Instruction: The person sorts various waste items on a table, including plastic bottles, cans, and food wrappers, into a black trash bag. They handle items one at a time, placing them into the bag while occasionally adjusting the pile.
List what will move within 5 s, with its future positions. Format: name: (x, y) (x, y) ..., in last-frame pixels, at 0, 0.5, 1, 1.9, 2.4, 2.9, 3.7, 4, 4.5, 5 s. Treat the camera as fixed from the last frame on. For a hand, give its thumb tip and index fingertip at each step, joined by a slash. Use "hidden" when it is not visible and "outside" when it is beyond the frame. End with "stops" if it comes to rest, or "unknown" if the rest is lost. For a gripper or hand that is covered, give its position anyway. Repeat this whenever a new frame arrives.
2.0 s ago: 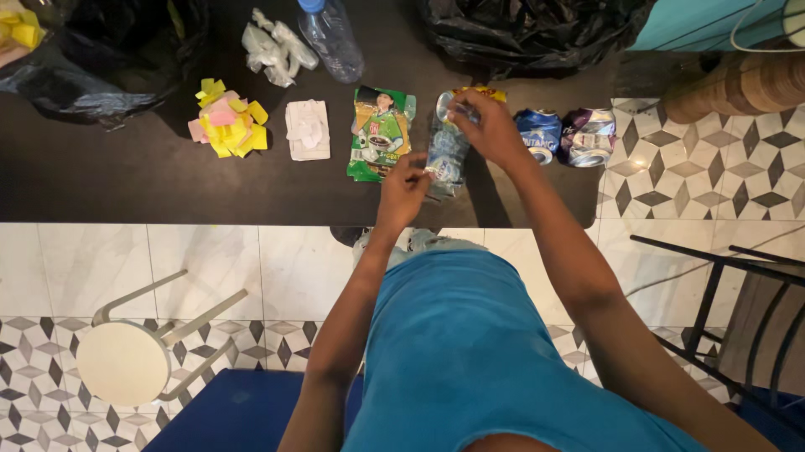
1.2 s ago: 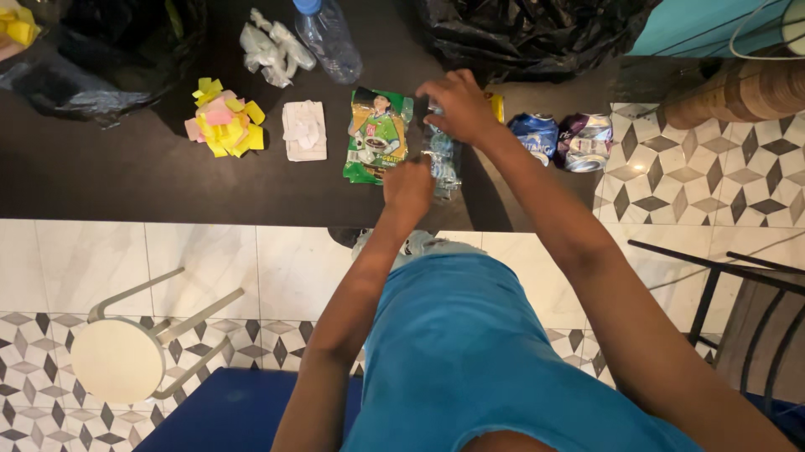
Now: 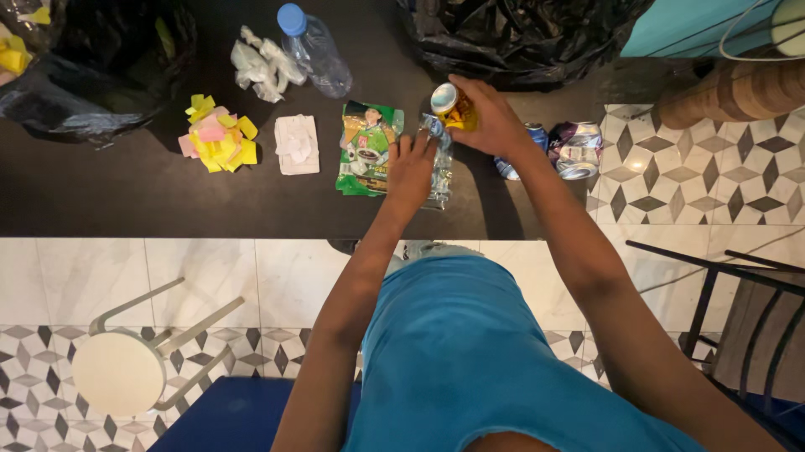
clear bluish plastic wrapper: (439, 161) (440, 164) (438, 157) (433, 127) stops
crushed yellow can: (455, 108) (448, 125) (456, 122) (461, 81) stops
left hand: (422, 167)/(435, 137) (425, 170)/(435, 139) (425, 178)/(421, 150) (420, 189)/(421, 154) (395, 185)/(387, 159) (293, 194)/(269, 164) (94, 176)/(51, 148) (22, 122)/outside outside (4, 69)/outside
right hand: (451, 134)/(452, 77) (452, 147)/(444, 100) (457, 141)/(456, 95) (454, 192)/(455, 163) (454, 171)/(455, 152) (338, 176)/(337, 143) (137, 149)/(115, 116) (48, 83)/(20, 51) outside outside

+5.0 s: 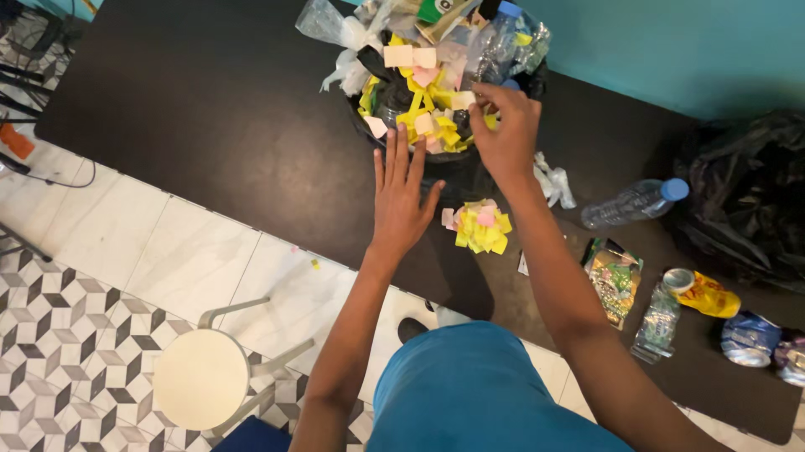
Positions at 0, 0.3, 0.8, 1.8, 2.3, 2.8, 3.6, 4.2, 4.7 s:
small whitish paper scrap: (463, 99) (488, 128) (475, 275) (494, 248) (490, 226) (506, 213) (506, 213) hidden hidden
pale pink paper scrap: (425, 56) (425, 56) (425, 56) (425, 56) (425, 56) (425, 56) (425, 56) (472, 43) (499, 68)
left hand: (441, 182)/(420, 137) (454, 192)/(434, 152) (467, 270)/(468, 264) (465, 262)/(462, 249) (484, 248)/(474, 219) (491, 238)/(476, 209) (476, 127)/(446, 79) (477, 126)/(452, 80) (477, 129)/(451, 84)
right hand: (472, 108)/(474, 88) (504, 127)/(507, 121) (484, 271)/(482, 265) (503, 246)/(504, 233) (498, 217)/(495, 212) (539, 210)/(539, 201) (493, 75)/(496, 63) (473, 64)/(476, 53) (514, 89)/(510, 80)

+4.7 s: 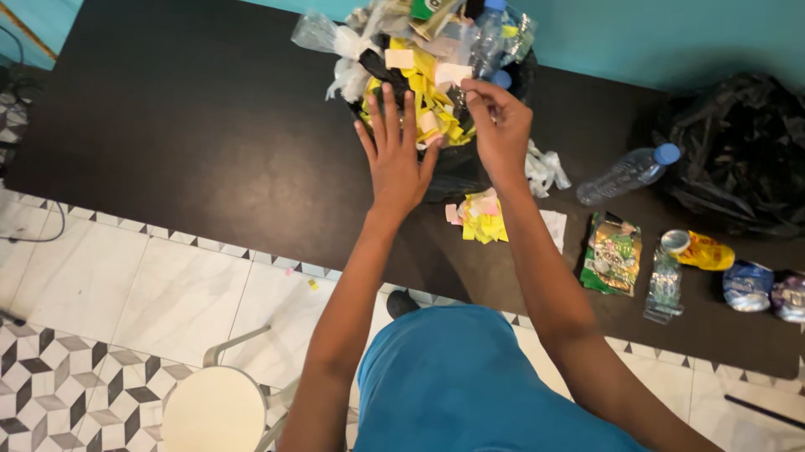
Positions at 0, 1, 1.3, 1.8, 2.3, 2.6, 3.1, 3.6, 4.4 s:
pale pink paper scrap: (453, 75) (500, 250) (504, 263) (496, 249) (484, 232) (478, 227) stops
pink paper scrap: (440, 78) (440, 78) (440, 78) (440, 78) (440, 78) (440, 78) (440, 78) (440, 78) (468, 93)
left hand: (439, 138)/(406, 94) (496, 255)/(493, 243) (502, 263)/(496, 257) (483, 264)/(478, 248) (476, 266)/(471, 246) (478, 266)/(474, 244) (494, 239)/(494, 221) (471, 162)/(447, 116) (468, 161)/(441, 115)
right hand: (471, 94)/(466, 84) (508, 255)/(513, 245) (515, 265)/(520, 261) (511, 253)/(513, 248) (501, 235)/(502, 231) (512, 236)/(512, 231) (546, 212)/(550, 205) (489, 131)/(494, 117) (490, 101)/(493, 92)

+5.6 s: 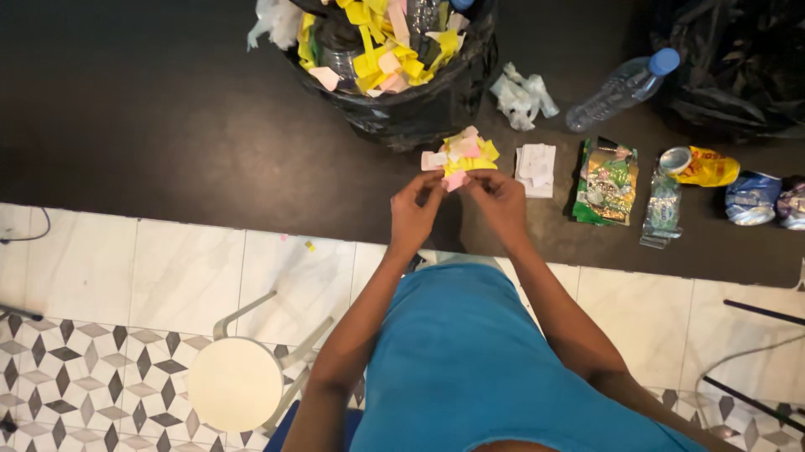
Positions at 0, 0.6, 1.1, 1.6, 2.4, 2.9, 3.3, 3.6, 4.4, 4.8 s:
pink paper scrap: (455, 181) (452, 190) (450, 143) (456, 144) (447, 133) (447, 133) hidden hidden hidden hidden
pale peach paper scrap: outside outside outside outside outside outside outside outside (417, 88) (444, 189)
left hand: (443, 184)/(441, 172) (443, 192)/(440, 184) (426, 188)/(422, 178) (425, 187)/(421, 175) (383, 110)/(368, 82) (363, 49)/outside (366, 47)/outside (365, 46)/outside (403, 126)/(373, 88) (439, 195)/(436, 176)
right hand: (468, 181)/(468, 176) (467, 189)/(469, 186) (462, 136)/(465, 136) (464, 138)/(465, 133) (457, 86)/(457, 76) outside outside outside (430, 100)/(431, 100) (451, 200)/(453, 200)

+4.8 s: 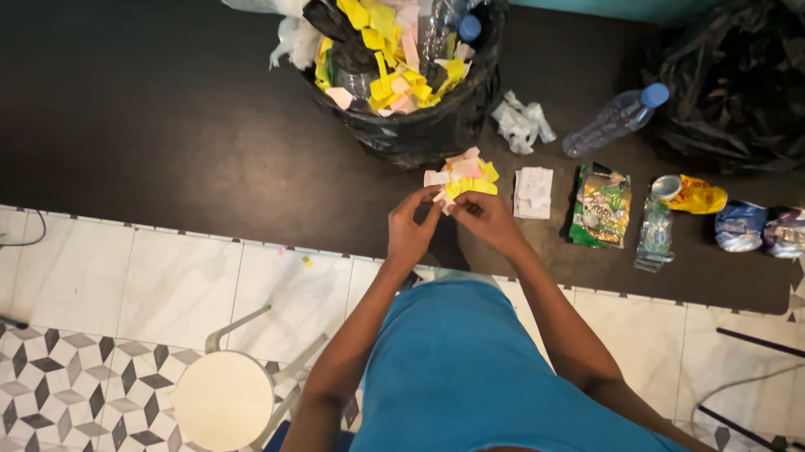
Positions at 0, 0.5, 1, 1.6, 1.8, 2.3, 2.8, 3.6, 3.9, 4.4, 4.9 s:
pale peach paper scrap: (445, 197) (445, 202) (449, 211) (449, 205) (454, 176) (444, 167) (449, 172) stops
light yellow paper scrap: hidden hidden hidden hidden hidden hidden hidden hidden hidden (396, 66) (439, 92)
left hand: (440, 203)/(437, 185) (435, 201)/(437, 197) (441, 211)/(443, 205) (441, 204)/(437, 195) (433, 200)/(428, 188) (429, 205)/(425, 193) (436, 204)/(431, 190) (403, 127)/(377, 85) (402, 113)/(359, 66) (401, 113)/(358, 66) (394, 113)/(357, 67)
right hand: (451, 209)/(453, 209) (456, 208)/(456, 205) (461, 213)/(460, 206) (461, 206)/(463, 202) (462, 179)/(465, 174) (454, 166)/(455, 160) (478, 176)/(480, 169) (443, 113)/(444, 102) (405, 85)/(407, 72) (413, 75)/(414, 69) (459, 92)/(461, 87)

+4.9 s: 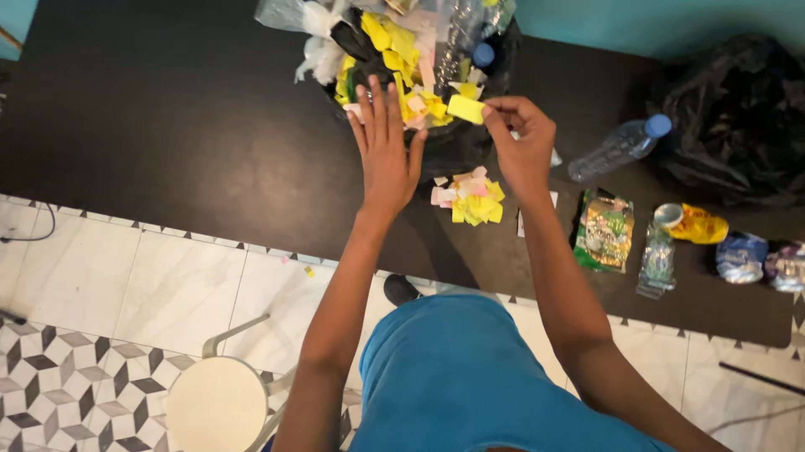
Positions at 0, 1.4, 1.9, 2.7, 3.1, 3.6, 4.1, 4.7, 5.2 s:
light yellow paper scrap: (467, 109) (466, 181) (461, 180) stops
folded yellow paper scrap: hidden hidden hidden hidden (420, 94) (438, 88) (449, 166) (452, 223) (465, 223)
left hand: (422, 127)/(389, 83) (449, 204)/(444, 185) (443, 209)/(440, 191) (424, 130)/(392, 83) (423, 133)/(406, 89) (427, 140)/(404, 90) (441, 176)/(436, 152) (442, 219)/(446, 217) (458, 228)/(458, 225)
right hand: (487, 110)/(489, 105) (480, 182)/(481, 180) (483, 181)/(484, 177) (457, 117)/(460, 108) (426, 103)/(426, 92) (449, 91)/(454, 86) (461, 173)/(462, 164) (462, 240)/(462, 230) (476, 224)/(479, 219)

